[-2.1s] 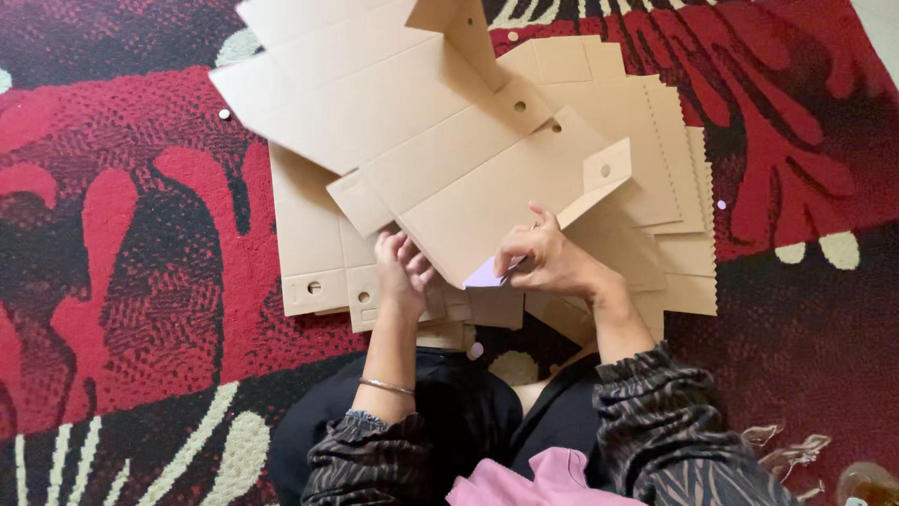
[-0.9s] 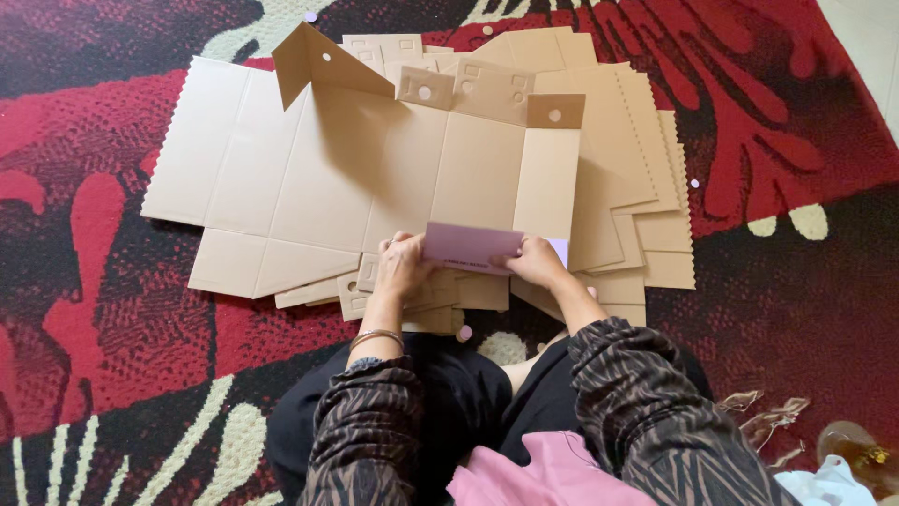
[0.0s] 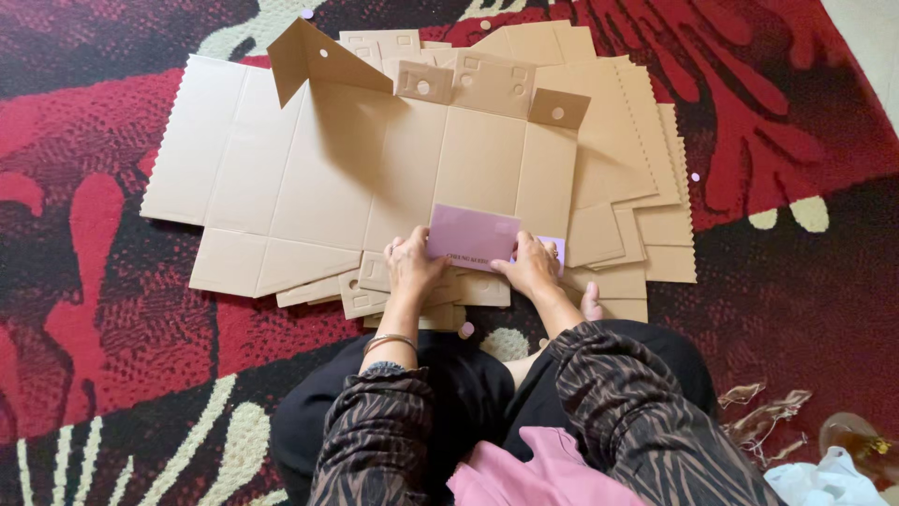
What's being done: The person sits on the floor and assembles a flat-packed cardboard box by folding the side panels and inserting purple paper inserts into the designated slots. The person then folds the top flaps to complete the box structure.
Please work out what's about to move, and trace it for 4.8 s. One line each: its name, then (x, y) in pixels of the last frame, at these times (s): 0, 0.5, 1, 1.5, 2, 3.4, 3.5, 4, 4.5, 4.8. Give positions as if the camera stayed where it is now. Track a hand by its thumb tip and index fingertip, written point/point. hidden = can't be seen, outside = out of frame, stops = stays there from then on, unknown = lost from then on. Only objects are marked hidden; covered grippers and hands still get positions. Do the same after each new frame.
brown and purple cardboard box blank: (386, 174) (386, 175) (385, 174) (383, 172) (375, 158) (344, 181) (329, 186) (323, 188) stops
left hand: (451, 258)/(432, 228) (440, 260)/(418, 216) (458, 268)/(418, 216) (476, 247)/(451, 183) (490, 247)/(497, 244) (472, 240)/(471, 221) (461, 241)/(474, 229) (459, 250)/(470, 245) (455, 248)/(467, 244) (449, 247)/(451, 250)
right hand: (485, 262)/(510, 242) (485, 267)/(523, 208) (482, 277)/(520, 198) (538, 266)/(551, 204) (530, 225)/(530, 215) (499, 254)/(492, 176) (500, 245)/(483, 180) (499, 245)/(474, 213) (481, 252)/(479, 236) (481, 251)/(482, 244)

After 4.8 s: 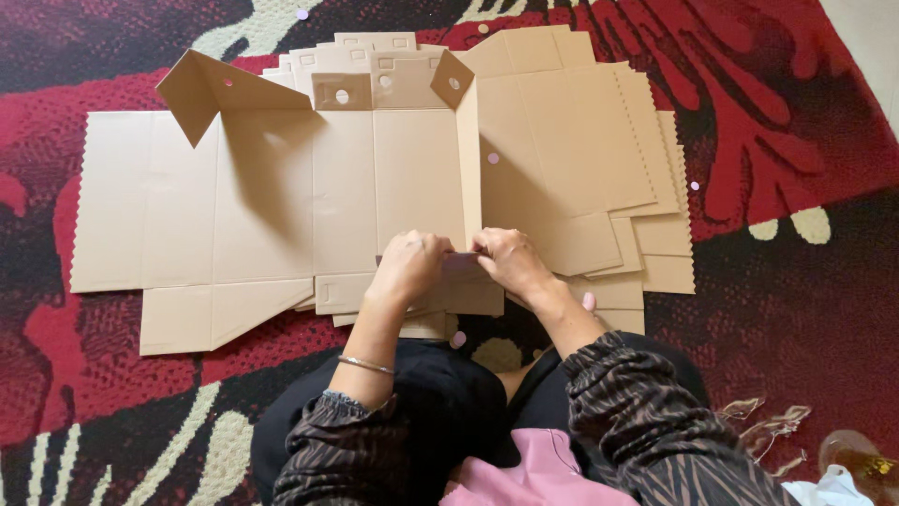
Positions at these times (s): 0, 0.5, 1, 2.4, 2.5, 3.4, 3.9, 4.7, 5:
brown and purple cardboard box blank: (315, 190) (292, 218) (289, 223) (290, 222) (290, 222) (291, 228) (293, 229) (300, 235) (300, 242)
left hand: (444, 253)/(446, 256) (446, 252)/(441, 258) (447, 256)/(446, 258) (448, 224)/(451, 231) (449, 227)/(451, 232) (449, 226)/(454, 229) (463, 231)/(460, 228) (457, 233)/(458, 234) (457, 235)/(460, 236)
right hand: (477, 257)/(478, 250) (455, 255)/(458, 249) (455, 272)/(458, 259) (467, 255)/(468, 253) (461, 255)/(463, 252) (473, 258)/(464, 257) (475, 254)/(465, 254) (473, 261)/(465, 260) (474, 261)/(469, 262)

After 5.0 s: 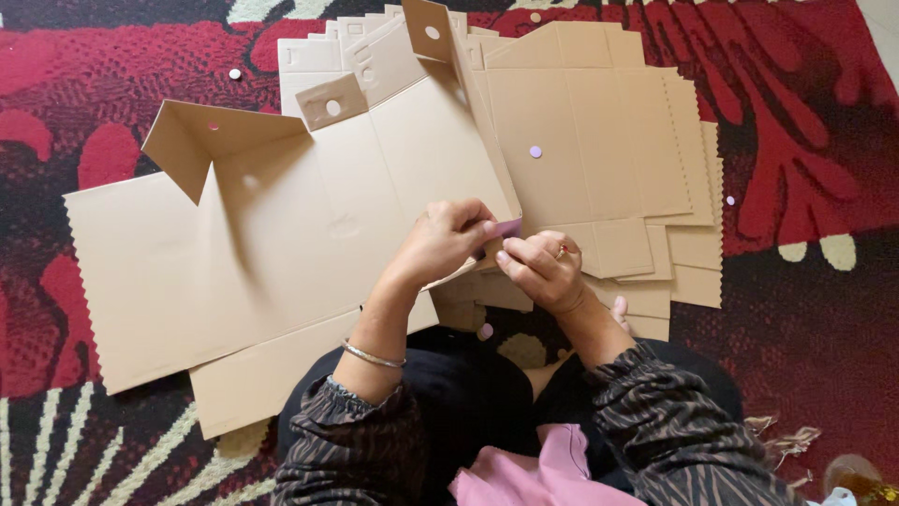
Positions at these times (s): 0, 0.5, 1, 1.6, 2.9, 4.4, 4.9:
brown and purple cardboard box blank: (332, 216) (332, 221) (328, 225) (325, 223) (316, 231) stops

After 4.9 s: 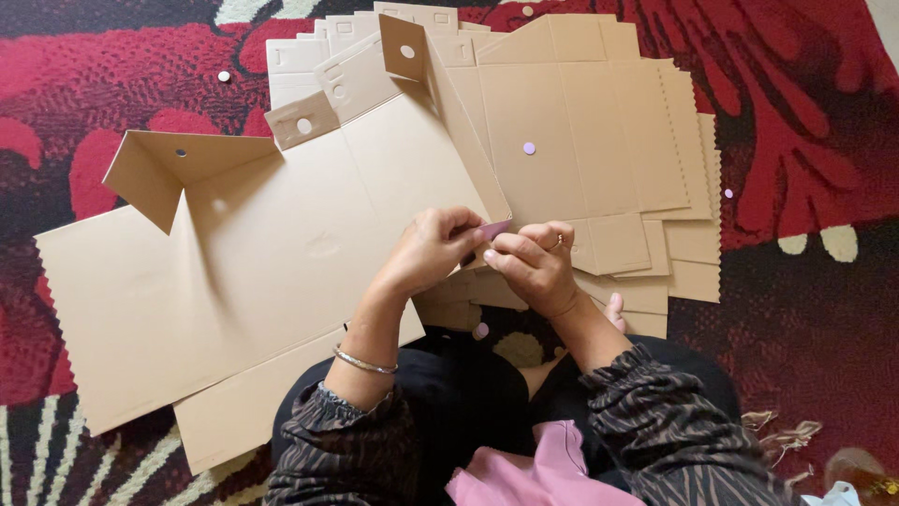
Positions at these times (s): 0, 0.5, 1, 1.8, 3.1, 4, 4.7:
brown and purple cardboard box blank: (309, 236) (317, 238) (314, 237) (313, 239) (350, 201) (338, 186) (338, 185)
left hand: (481, 234)/(482, 230) (489, 238)/(488, 228) (482, 226)/(483, 221) (482, 229)/(494, 213) (499, 267)/(514, 261) (475, 249)/(478, 251) (460, 248)/(470, 247)
right hand: (493, 258)/(490, 258) (493, 250)/(493, 257) (493, 240)/(498, 241) (494, 238)/(495, 235) (518, 253)/(519, 252) (505, 259)/(500, 247) (489, 250)/(489, 243)

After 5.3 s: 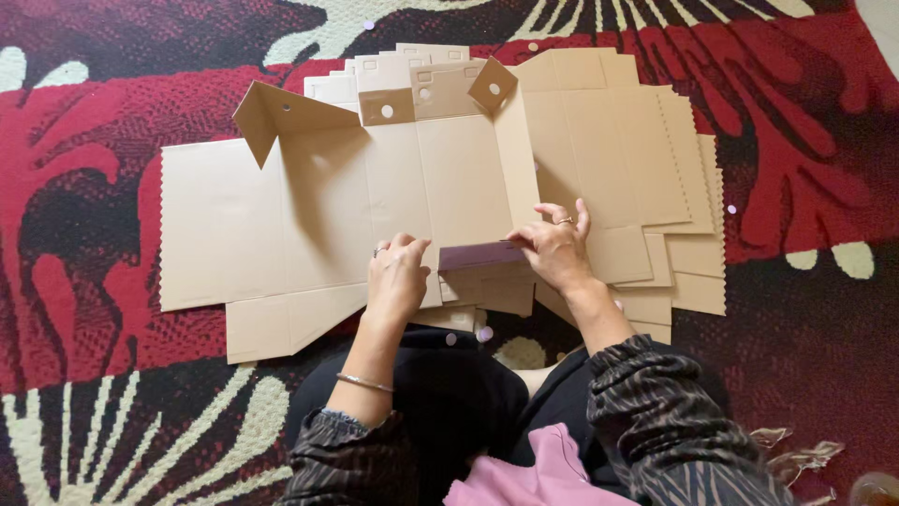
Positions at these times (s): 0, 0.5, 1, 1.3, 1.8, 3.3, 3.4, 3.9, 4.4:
brown and purple cardboard box blank: (372, 200) (371, 199) (383, 203) (385, 201) (381, 205) (385, 208) (382, 208) (394, 203) (367, 170)
left hand: (423, 273)/(426, 243) (451, 259)/(453, 253) (445, 277)/(456, 251) (451, 295)/(454, 273) (437, 251)/(439, 255) (447, 282)/(450, 260) (440, 287)/(441, 269) (449, 257)/(443, 256) (476, 256)/(475, 259)
right hand: (516, 245)/(512, 238) (478, 261)/(469, 241) (496, 252)/(486, 246) (509, 268)/(493, 263) (502, 274)/(491, 271) (514, 292)/(508, 291) (514, 294)/(508, 295) (516, 261)/(507, 253) (506, 262)/(493, 257)

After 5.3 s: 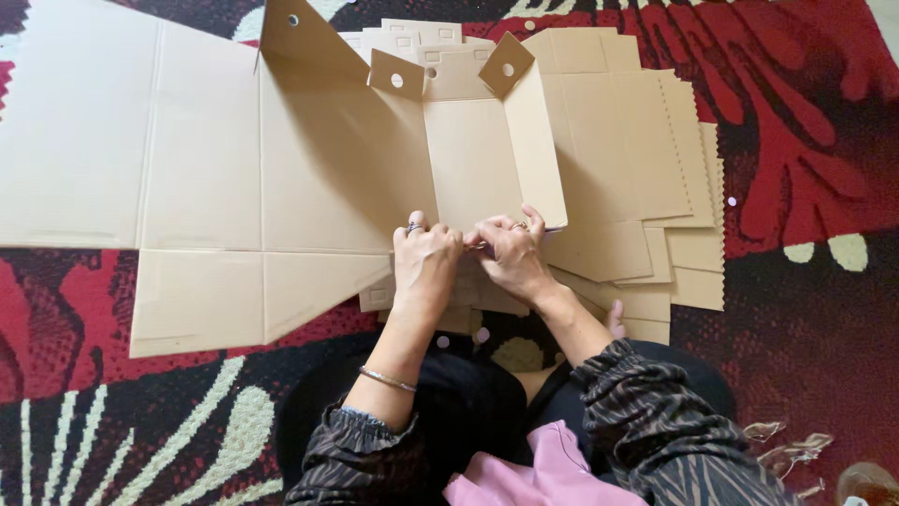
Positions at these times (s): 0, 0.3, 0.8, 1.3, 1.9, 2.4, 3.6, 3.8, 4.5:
brown and purple cardboard box blank: (344, 169) (357, 147) (383, 146) (393, 139) (467, 127) (476, 141) (409, 135) (406, 141) (406, 158)
left hand: (448, 246)/(450, 248) (464, 247)/(464, 245) (409, 241)/(411, 233) (418, 223)/(427, 224) (469, 236)/(468, 233) (502, 219)/(499, 203) (423, 242)/(420, 242) (423, 245)/(420, 246) (419, 261)/(416, 261)
right hand: (476, 252)/(474, 245) (480, 244)/(480, 239) (491, 234)/(483, 231) (492, 234)/(486, 232) (484, 249)/(480, 228) (504, 250)/(499, 229) (483, 272)/(514, 237) (479, 272)/(504, 242) (475, 280)/(490, 252)

